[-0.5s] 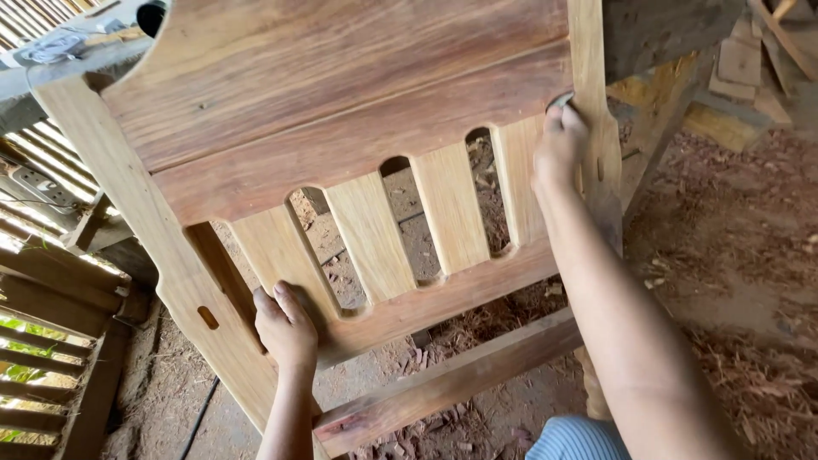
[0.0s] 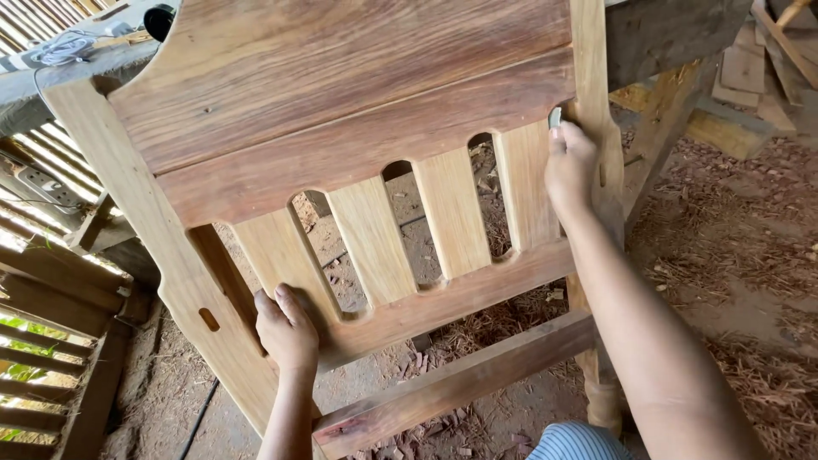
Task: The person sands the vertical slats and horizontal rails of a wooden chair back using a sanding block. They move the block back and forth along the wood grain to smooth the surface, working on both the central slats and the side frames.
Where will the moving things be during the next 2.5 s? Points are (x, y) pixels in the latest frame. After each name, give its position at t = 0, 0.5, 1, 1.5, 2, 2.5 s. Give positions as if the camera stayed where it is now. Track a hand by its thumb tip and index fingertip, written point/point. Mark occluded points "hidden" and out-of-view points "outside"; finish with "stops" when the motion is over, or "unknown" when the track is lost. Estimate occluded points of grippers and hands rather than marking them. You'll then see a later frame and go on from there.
small gray sanding block: (556, 119) (555, 116) (557, 113) (560, 106) (587, 151) (582, 134)
right hand: (554, 130)/(545, 145) (557, 127)/(551, 146) (555, 117)/(549, 125) (556, 112)/(554, 124) (595, 137)/(612, 134) (571, 135)/(643, 61)

